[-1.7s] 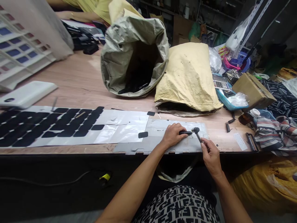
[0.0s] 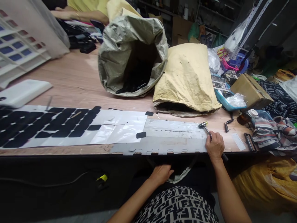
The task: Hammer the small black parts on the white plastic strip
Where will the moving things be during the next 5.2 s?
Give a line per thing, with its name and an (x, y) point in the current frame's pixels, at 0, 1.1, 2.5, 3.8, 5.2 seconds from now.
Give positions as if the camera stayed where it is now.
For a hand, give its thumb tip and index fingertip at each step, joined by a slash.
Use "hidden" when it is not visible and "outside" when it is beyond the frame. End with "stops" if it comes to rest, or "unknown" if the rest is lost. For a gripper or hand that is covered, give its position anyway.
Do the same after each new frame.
small hammer: (208, 133) (208, 133) (197, 139) (208, 133) (208, 134)
left hand: (173, 171)/(174, 170) (181, 132)/(180, 130) (183, 134)/(184, 133) (177, 165)/(180, 164) (185, 133)/(186, 131)
right hand: (210, 136)/(210, 132) (210, 136)/(210, 132) (200, 141)/(197, 136) (210, 137)/(210, 133) (210, 137)/(209, 133)

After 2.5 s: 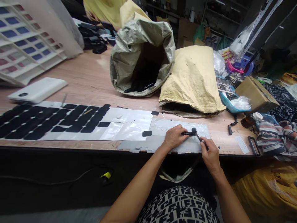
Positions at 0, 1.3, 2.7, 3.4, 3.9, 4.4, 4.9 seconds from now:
small hammer: (200, 140) (211, 135) (211, 136) (203, 141) (197, 142) (213, 133) (213, 134)
left hand: (187, 135)/(187, 133) (180, 165)/(183, 164) (189, 134)/(189, 131) (188, 134)/(189, 132) (188, 134)/(189, 132) (189, 135)/(189, 133) (175, 167)/(176, 166)
right hand: (203, 142)/(200, 137) (213, 138)/(213, 134) (213, 139)/(212, 135) (205, 143)/(201, 138) (200, 144)/(196, 138) (215, 136)/(214, 132) (214, 137)/(214, 132)

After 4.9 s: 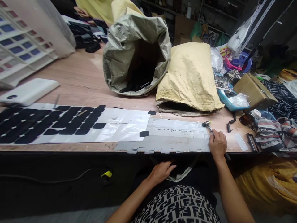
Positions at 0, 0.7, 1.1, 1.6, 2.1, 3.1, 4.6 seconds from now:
small hammer: (212, 132) (211, 132) (211, 132) (211, 132) (212, 132) (211, 133) (200, 141)
small black oblong part: hidden hidden hidden (173, 112) (187, 133) (188, 133) (186, 134)
left hand: (174, 167)/(176, 165) (179, 108)/(176, 108) (176, 111)/(175, 109) (176, 114)/(175, 113) (185, 135)/(187, 131) stops
right hand: (213, 135)/(213, 131) (213, 135)/(212, 131) (213, 135)/(213, 131) (213, 135)/(212, 131) (213, 135)/(213, 131) (212, 135)/(212, 131) (202, 143)/(198, 136)

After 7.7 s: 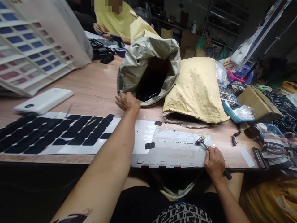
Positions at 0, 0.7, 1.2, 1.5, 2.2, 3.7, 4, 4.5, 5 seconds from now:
small hammer: (207, 149) (207, 149) (212, 158) (206, 160) (197, 159) (208, 146) stops
left hand: (138, 98)/(136, 97) (189, 148)/(191, 145) (189, 150)/(190, 147) (188, 150)/(189, 147) (188, 150)/(189, 146) (188, 151)/(189, 149) (188, 151)/(191, 150) (180, 189)/(181, 191) (186, 165)/(190, 160)
right hand: (208, 151)/(208, 147) (208, 152)/(208, 148) (213, 161)/(212, 151) (206, 164)/(204, 153) (199, 163)/(196, 151) (211, 150)/(209, 143) stops

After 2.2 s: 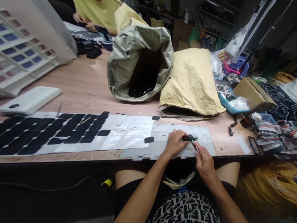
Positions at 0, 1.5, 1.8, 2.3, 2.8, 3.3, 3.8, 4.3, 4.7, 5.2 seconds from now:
small hammer: (196, 149) (207, 137) (207, 137) (207, 137) (206, 135) (206, 135) (206, 136) (208, 137) (209, 144) (205, 146)
small black oblong part: hidden hidden hidden hidden hidden hidden (169, 114) (192, 135) stops
left hand: (187, 141)/(188, 138) (187, 142)/(188, 140) (187, 142)/(189, 141) (182, 177)/(183, 178) (186, 153)/(189, 149) (145, 94)/(140, 94) (173, 112)/(171, 110) (192, 137)/(192, 135) stops
right hand: (198, 152)/(195, 142) (209, 140)/(207, 134) (208, 140)/(207, 134) (208, 140)/(207, 134) (208, 139)/(207, 133) (208, 139)/(207, 133) (207, 139)/(207, 134) (210, 140)/(208, 135) (211, 147)/(208, 139) (208, 148)/(204, 140)

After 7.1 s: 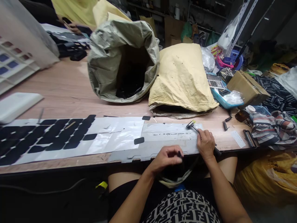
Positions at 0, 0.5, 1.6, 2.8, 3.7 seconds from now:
left hand: (183, 159)/(182, 157) (175, 174)/(178, 167) (137, 87)/(134, 89) (189, 130)/(188, 127) (186, 131)/(185, 129)

